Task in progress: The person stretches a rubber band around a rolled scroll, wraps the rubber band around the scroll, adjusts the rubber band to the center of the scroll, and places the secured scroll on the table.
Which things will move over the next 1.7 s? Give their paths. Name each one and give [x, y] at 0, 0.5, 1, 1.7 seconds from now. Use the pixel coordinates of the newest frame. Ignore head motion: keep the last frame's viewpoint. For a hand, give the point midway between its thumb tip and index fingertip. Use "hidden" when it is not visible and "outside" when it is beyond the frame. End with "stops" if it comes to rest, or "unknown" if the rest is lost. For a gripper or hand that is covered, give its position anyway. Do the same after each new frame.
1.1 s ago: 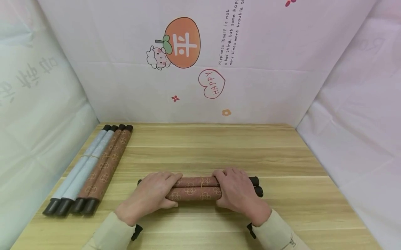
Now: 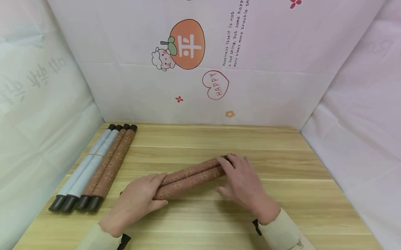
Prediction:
brown patterned scroll with rubber band: [185, 179] [165, 167] [146, 159] [134, 156]
left hand: [170, 188] [154, 179] [141, 169] [132, 165]

